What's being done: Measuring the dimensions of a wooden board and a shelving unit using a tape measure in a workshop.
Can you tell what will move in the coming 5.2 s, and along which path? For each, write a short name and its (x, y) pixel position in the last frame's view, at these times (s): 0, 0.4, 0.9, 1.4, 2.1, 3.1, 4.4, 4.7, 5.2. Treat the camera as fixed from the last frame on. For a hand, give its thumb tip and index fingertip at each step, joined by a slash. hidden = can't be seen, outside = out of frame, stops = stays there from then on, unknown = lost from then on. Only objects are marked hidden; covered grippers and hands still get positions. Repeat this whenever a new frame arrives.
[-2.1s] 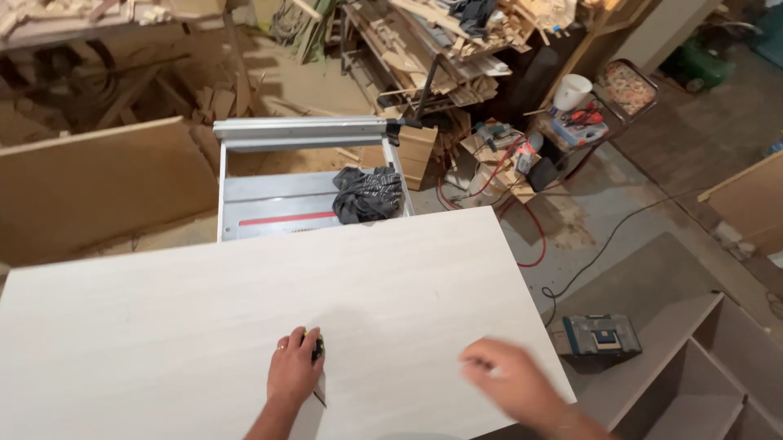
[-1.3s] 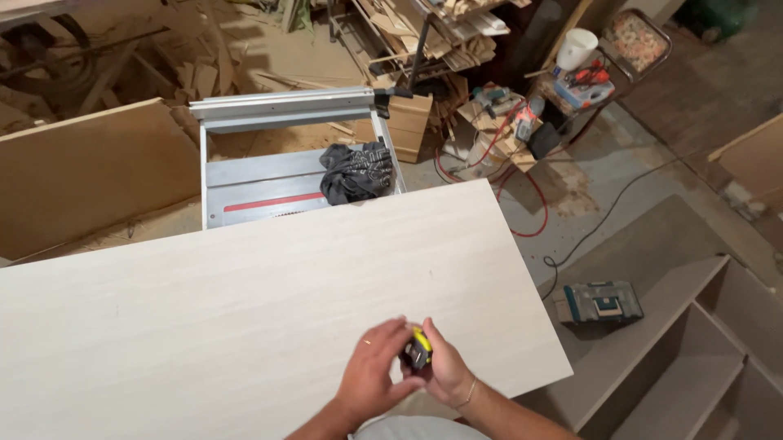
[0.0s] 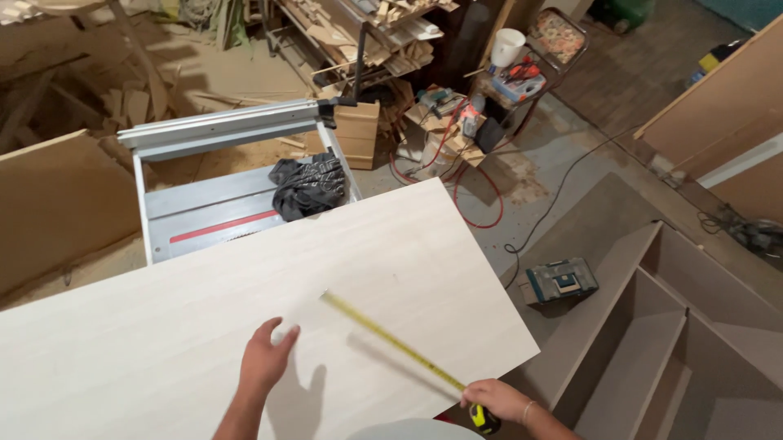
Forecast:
yellow and black tape measure: (483, 418) (496, 344) (493, 308) (499, 311) (527, 367) (534, 382) (536, 384) (534, 376) (515, 328)
left hand: (296, 331)/(280, 323) (325, 354)/(282, 317) stops
right hand: (466, 391)/(464, 406) (494, 318)/(486, 331) (486, 285)/(484, 298) (493, 287)/(490, 300) (524, 338)/(520, 356) (531, 353)/(529, 372) (529, 355)/(529, 373) (527, 347)/(530, 367) (507, 300)/(512, 321)

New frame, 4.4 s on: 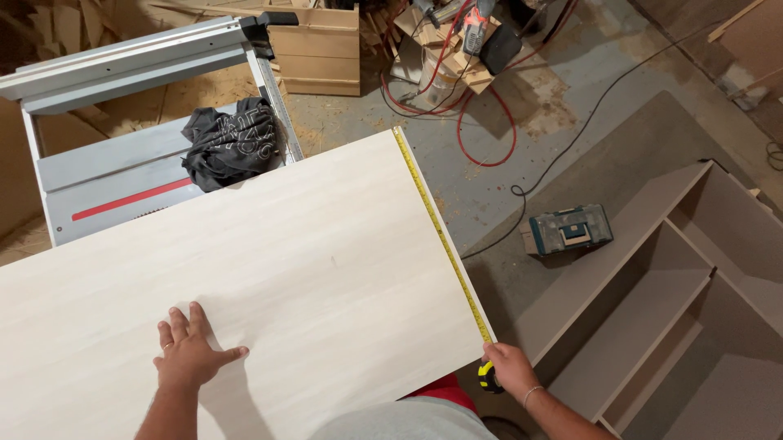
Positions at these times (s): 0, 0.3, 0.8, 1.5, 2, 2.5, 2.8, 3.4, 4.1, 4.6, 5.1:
yellow and black tape measure: (489, 376) (484, 372) (468, 320) (427, 236) (425, 234) (426, 234) (423, 234) (422, 238) (433, 234) stops
left hand: (246, 351)/(190, 304) (245, 352)/(189, 304) (245, 352)/(189, 305) (243, 353)/(188, 306) (242, 354)/(187, 307) (242, 353)/(187, 306) (247, 341)/(187, 307) (378, 285)/(375, 253) (414, 216)/(421, 193) (416, 213)/(424, 187) (417, 213)/(425, 186)
right hand: (487, 344)/(484, 363) (483, 339)/(482, 361) (463, 287)/(466, 311) (426, 204)/(431, 229) (426, 205)/(427, 223) (426, 206)/(427, 223) (423, 203)/(427, 225) (419, 207)/(427, 221) (424, 205)/(430, 221) stops

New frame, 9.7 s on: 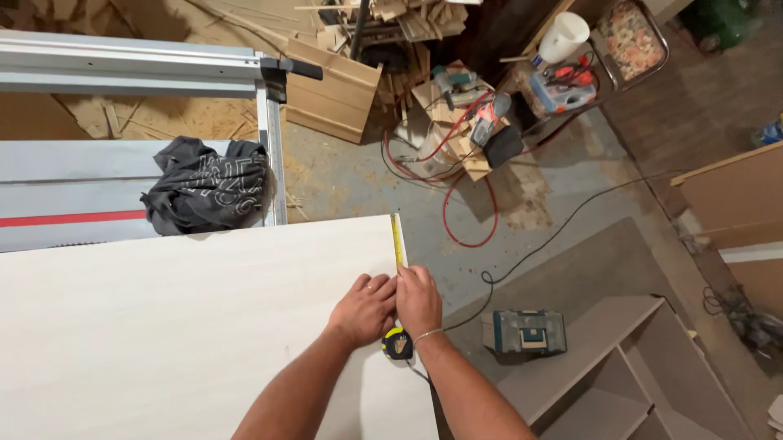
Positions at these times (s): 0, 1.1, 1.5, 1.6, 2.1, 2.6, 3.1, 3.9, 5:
yellow and black tape measure: (396, 343) (402, 343) (401, 342) (402, 342) (401, 341) (401, 341) (402, 341) (402, 339) (365, 365)
left hand: (392, 317)/(403, 294) (397, 316)/(401, 294) (396, 316)/(402, 295) (396, 316)/(403, 294) (395, 315)/(403, 293) (395, 314)/(409, 287) (397, 313)/(409, 289) (400, 314)/(411, 288) (378, 372)/(375, 351)
right hand: (400, 280)/(398, 268) (399, 280)/(400, 272) (399, 282)/(400, 272) (399, 281)/(400, 272) (398, 282)/(399, 272) (411, 290)/(404, 276) (408, 299)/(405, 277) (409, 313)/(413, 320) (398, 329)/(398, 338)

